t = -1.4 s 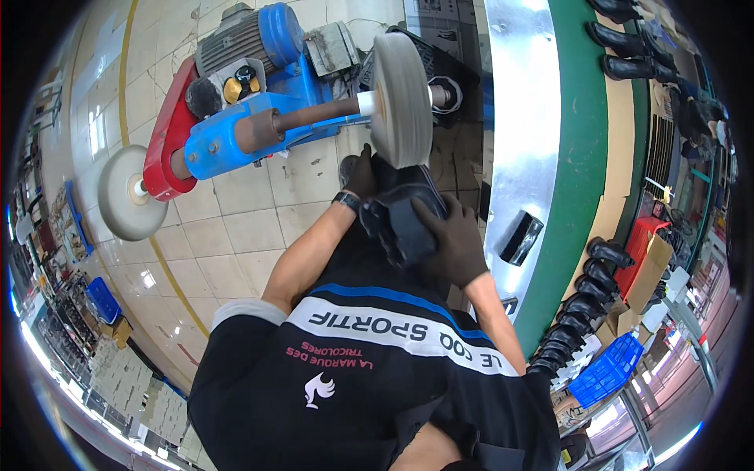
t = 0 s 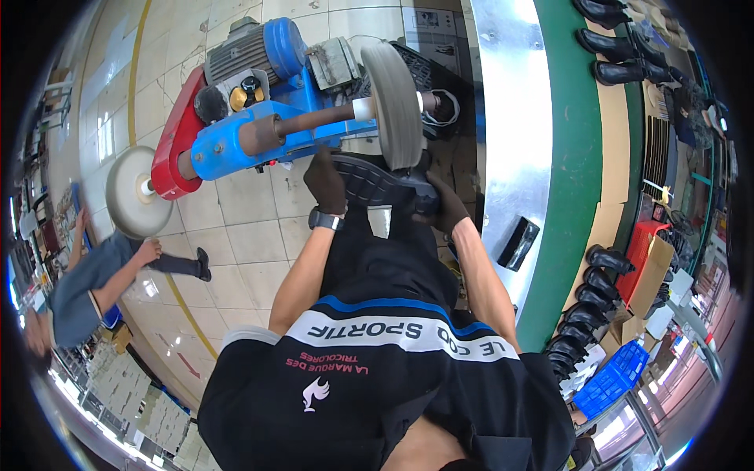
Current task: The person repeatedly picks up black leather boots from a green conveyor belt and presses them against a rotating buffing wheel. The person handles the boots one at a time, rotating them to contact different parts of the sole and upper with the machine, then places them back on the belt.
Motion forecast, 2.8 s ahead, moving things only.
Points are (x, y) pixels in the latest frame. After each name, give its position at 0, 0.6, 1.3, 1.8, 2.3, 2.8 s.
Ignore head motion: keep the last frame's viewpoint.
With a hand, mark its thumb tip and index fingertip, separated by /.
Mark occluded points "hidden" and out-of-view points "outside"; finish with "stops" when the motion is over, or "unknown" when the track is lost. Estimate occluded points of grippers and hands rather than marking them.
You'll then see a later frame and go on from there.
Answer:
black leather boot: (383, 188) (408, 199) (399, 204) (400, 212) (386, 198) (390, 220)
left hand: (334, 152)/(336, 150) (443, 164)/(443, 164) (377, 149)/(380, 146) (375, 153)/(388, 153) (347, 172)/(347, 166) (376, 167)/(391, 165)
right hand: (430, 173)/(415, 183) (406, 191)/(393, 183) (409, 185)/(394, 183) (404, 205)/(396, 204) (388, 254)/(416, 194) (411, 271)/(422, 218)

